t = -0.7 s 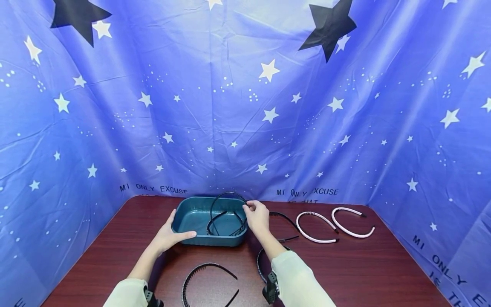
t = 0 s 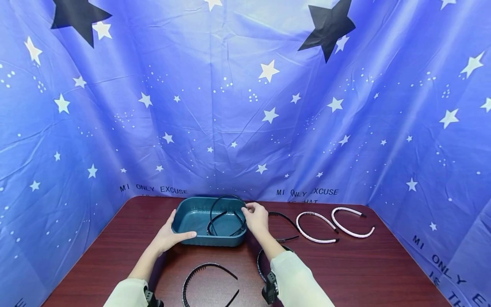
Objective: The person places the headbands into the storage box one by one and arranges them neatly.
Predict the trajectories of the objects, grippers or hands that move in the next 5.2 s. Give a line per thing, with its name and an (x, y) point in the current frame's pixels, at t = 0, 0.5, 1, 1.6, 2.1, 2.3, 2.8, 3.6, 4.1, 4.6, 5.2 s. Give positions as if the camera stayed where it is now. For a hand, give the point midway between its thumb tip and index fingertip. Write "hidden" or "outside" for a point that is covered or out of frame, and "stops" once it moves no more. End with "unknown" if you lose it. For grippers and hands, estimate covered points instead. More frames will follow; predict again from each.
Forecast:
right hand: (247, 208) (247, 208) (247, 208) (246, 209) (247, 214) (246, 217) (246, 217) (265, 232) (279, 242) (286, 247) (285, 250)

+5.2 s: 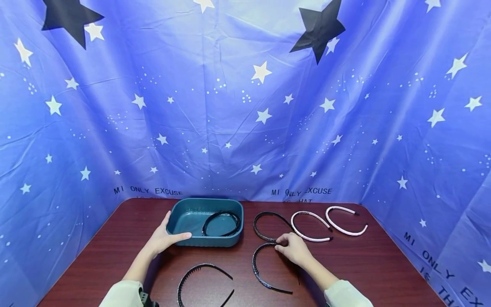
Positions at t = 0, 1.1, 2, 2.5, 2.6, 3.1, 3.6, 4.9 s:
glossy black headband: (275, 268) (274, 268) (273, 268) (270, 265) (270, 264) (264, 251) (259, 243) (244, 227)
right hand: (280, 249) (278, 249) (281, 248) (283, 244) (284, 243) (284, 237) (281, 230) (269, 215)

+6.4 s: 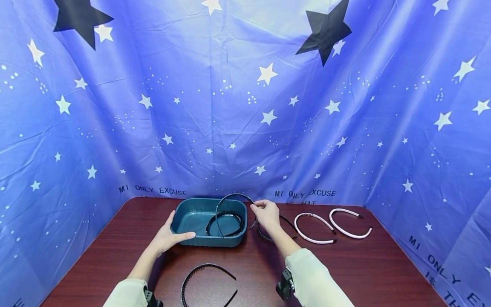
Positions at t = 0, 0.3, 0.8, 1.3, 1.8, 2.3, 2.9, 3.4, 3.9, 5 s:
glossy black headband: (236, 215) (232, 214) (231, 213) (231, 213) (227, 214) (226, 217) (226, 218) (226, 218) (226, 219) (225, 223)
right hand: (255, 207) (253, 206) (251, 205) (252, 206) (248, 207) (245, 211) (245, 212) (245, 213) (245, 213) (246, 221)

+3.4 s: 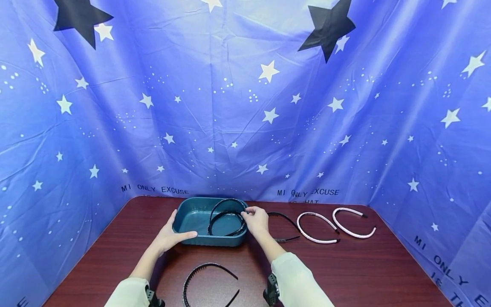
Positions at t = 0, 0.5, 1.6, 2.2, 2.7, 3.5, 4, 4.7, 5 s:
right hand: (247, 212) (247, 213) (248, 220) (245, 226) (237, 240) (219, 266) (214, 267) (206, 272) (203, 274)

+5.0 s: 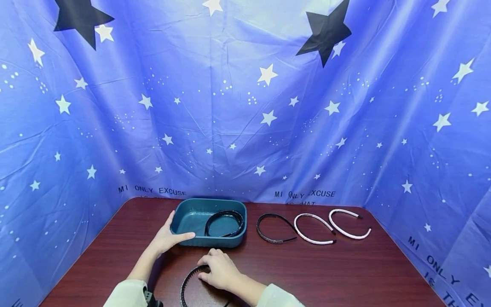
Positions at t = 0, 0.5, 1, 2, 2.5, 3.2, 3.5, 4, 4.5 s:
black toothed headband: (206, 287) (207, 287) (207, 287) (207, 284) (210, 283) (219, 281) (220, 279) (225, 276) (227, 269)
right hand: (201, 274) (201, 272) (203, 272) (213, 264) (219, 262) (231, 261) (233, 259) (239, 256) (243, 249)

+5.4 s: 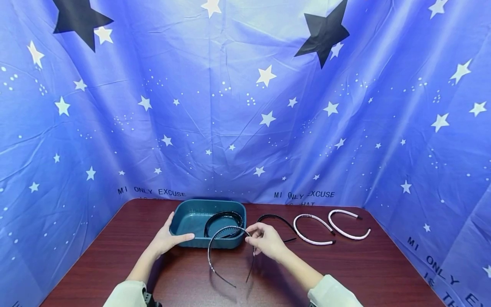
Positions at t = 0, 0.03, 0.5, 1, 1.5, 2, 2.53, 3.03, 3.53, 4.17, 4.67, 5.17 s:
black toothed headband: (231, 254) (231, 253) (231, 243) (231, 236) (232, 229) (229, 225) (227, 223) (225, 221) (224, 219) stops
right hand: (249, 238) (249, 238) (251, 231) (252, 224) (253, 219) (251, 216) (248, 215) (245, 212) stops

